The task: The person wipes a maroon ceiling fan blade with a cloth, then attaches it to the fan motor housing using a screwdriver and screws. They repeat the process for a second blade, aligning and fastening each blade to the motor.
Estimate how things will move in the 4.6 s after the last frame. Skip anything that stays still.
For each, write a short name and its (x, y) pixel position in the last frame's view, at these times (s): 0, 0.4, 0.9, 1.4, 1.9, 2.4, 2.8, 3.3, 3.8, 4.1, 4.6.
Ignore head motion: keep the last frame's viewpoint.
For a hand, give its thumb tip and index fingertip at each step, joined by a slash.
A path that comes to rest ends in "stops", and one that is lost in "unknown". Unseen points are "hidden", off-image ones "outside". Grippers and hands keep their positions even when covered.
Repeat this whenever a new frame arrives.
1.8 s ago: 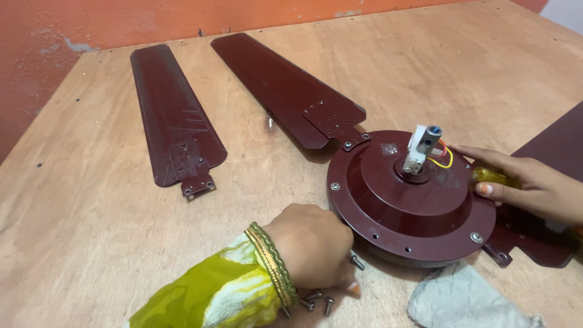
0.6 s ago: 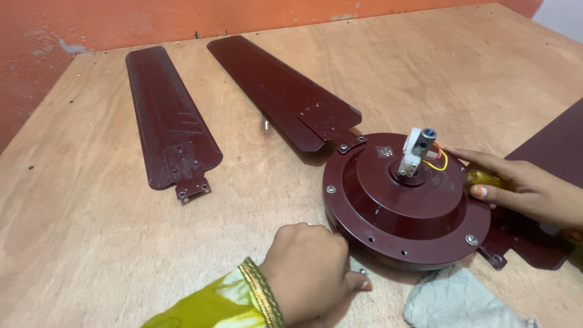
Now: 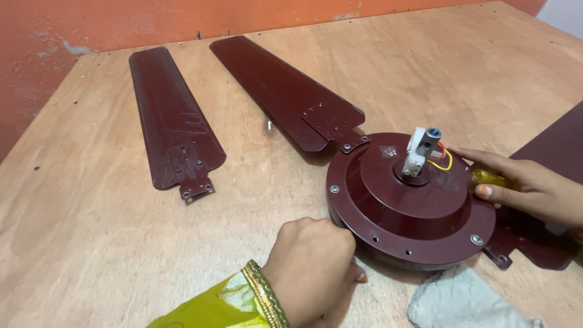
yellow-handled screwdriver: (490, 179) (492, 180) (484, 165) (483, 166) (483, 167) (482, 167) (479, 163) (475, 160) (478, 161) stops
left hand: (356, 274)/(330, 269) (335, 257)/(323, 252) (320, 138)/(322, 136) (352, 131)/(356, 125) (354, 132)/(360, 131) (355, 132)/(352, 126) (355, 131)/(356, 127) (352, 129)/(352, 126) (359, 136)/(360, 132) (352, 138)/(361, 136) (359, 140)/(365, 120)
right hand: (477, 187)/(455, 150) (476, 187)/(455, 149) (476, 177)/(452, 149) (476, 176)/(454, 150) (474, 176)/(452, 150) (476, 177)/(454, 149) (472, 175)/(452, 150) (472, 173)/(453, 148) (474, 175)/(455, 150) stops

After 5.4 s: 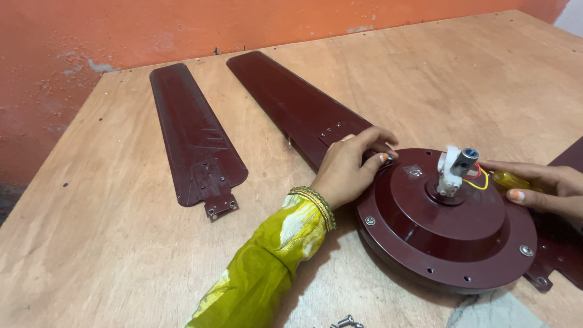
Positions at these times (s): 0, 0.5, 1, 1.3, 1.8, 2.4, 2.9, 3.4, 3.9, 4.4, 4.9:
yellow-handled screwdriver: (512, 180) (512, 180) (512, 181) (512, 181) (512, 180) (512, 181) (512, 182) (511, 181) (513, 184) (538, 188) (497, 253)
left hand: (386, 154)/(392, 141) (388, 155)/(390, 143) (390, 160)/(388, 155) (392, 160)/(385, 154) (394, 157)/(387, 153) (385, 155)/(387, 149) (384, 150)/(386, 143) (345, 121)/(355, 133) (380, 168)/(376, 156) (379, 161)/(364, 159) (378, 166)/(359, 173)
right hand: (507, 193)/(482, 166) (506, 193)/(481, 164) (506, 193)/(480, 164) (506, 192)/(479, 164) (506, 193)/(479, 163) (507, 193)/(483, 165) (507, 193)/(483, 164) (505, 194)/(481, 167) (507, 195)/(483, 166) (538, 196)/(524, 174) outside/(478, 318)

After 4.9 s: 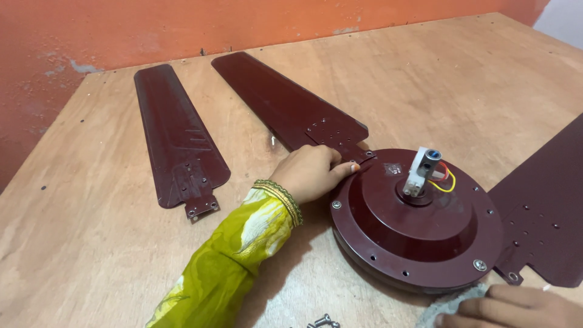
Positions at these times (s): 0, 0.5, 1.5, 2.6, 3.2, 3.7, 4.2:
yellow-handled screwdriver: (470, 250) (428, 318) (367, 296) stops
light grey cloth: (451, 304) (451, 304) (483, 293) (351, 137) (264, 82) (278, 90) (305, 126)
left hand: (355, 166)/(338, 173) (354, 164)/(340, 170) (350, 226)/(321, 173) (335, 147)/(338, 122) (287, 90)/(272, 78) (292, 104)/(288, 89) (308, 152)/(308, 125)
right hand: (478, 327)/(453, 314) outside (517, 297)/(488, 259) (429, 291)/(412, 238) (429, 267)/(410, 241) (432, 269)/(410, 245) (441, 282)/(409, 267)

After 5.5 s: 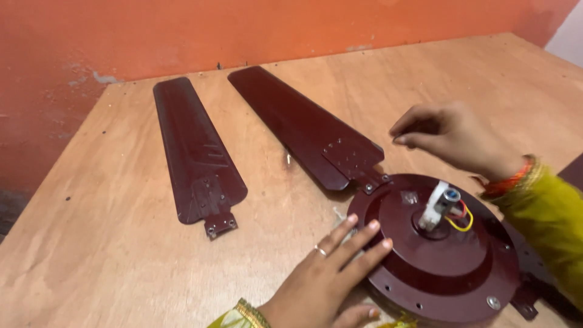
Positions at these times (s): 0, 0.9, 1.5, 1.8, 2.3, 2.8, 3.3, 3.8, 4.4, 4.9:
maroon fan blade: (305, 128) (305, 128) (305, 128) (305, 128) (305, 128) (305, 128) (306, 122) (304, 122) (297, 121) (265, 131)
light grey cloth: (344, 223) (344, 233) (346, 233) (347, 232) (322, 220) (316, 191) (311, 164) (296, 160) (291, 164) (287, 174)
left hand: (375, 313)/(386, 243) (370, 295)/(385, 258) (375, 298)/(389, 257) (377, 301)/(389, 259) (329, 218)/(338, 203) (348, 201)/(369, 170) (348, 179)/(367, 157) (334, 167)/(350, 144) (327, 174)/(340, 151) (326, 177)/(330, 151)
right hand: (399, 140)/(392, 134) (393, 181)/(380, 176) (384, 187)/(390, 178) (385, 187)/(372, 166) (391, 154)/(382, 140) (382, 183)/(364, 168) (391, 168)/(389, 163) (468, 128)/(447, 124) (416, 306)/(447, 320) (435, 269)/(440, 278)

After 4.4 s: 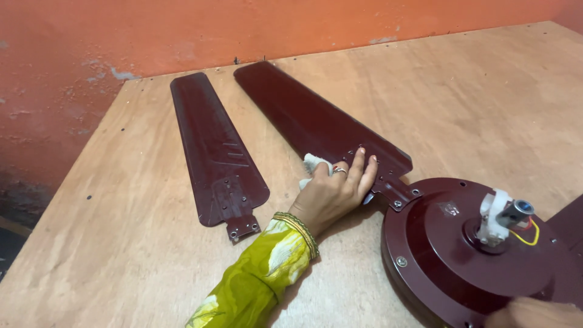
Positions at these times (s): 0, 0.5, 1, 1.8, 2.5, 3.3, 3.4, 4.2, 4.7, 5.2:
maroon fan blade: (321, 122) (285, 133) (300, 129) (279, 149) (263, 149) (264, 149) (264, 151) (273, 158) stops
light grey cloth: (315, 169) (311, 179) (315, 172) (306, 192) (303, 196) stops
left hand: (354, 180)/(368, 155) (353, 182)/(358, 155) (358, 186)/(365, 156) (353, 214)/(351, 173) (348, 222)/(344, 177) (355, 228)/(347, 178) (354, 227)/(347, 178) (355, 229)/(348, 177) (352, 228)/(349, 176) (355, 221)/(349, 174)
right hand: (451, 324)/outside (473, 286)/(478, 294) (472, 147)/(458, 140) (513, 175)/(493, 173) (414, 191)/(409, 189) (412, 205)/(400, 201) (411, 205)/(403, 203) (402, 209)/(399, 194) (408, 202)/(395, 202) (407, 203)/(405, 197)

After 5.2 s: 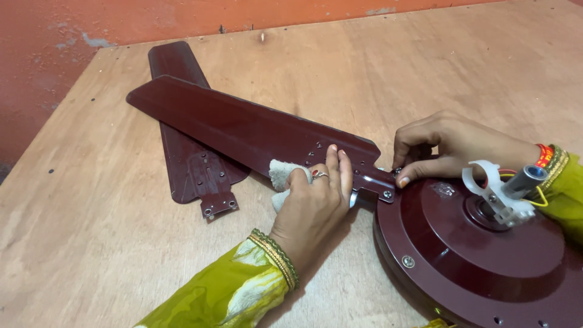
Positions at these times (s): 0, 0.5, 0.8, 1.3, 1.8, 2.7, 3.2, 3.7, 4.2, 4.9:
right hand: (401, 183)/(399, 176) (400, 180)/(403, 173) (402, 179)/(398, 176) (399, 174)/(398, 165) (406, 176)/(396, 175) (407, 175)/(395, 175) (398, 179)/(411, 171) (398, 175)/(399, 166) (402, 176)/(401, 165) (406, 179)/(400, 173)

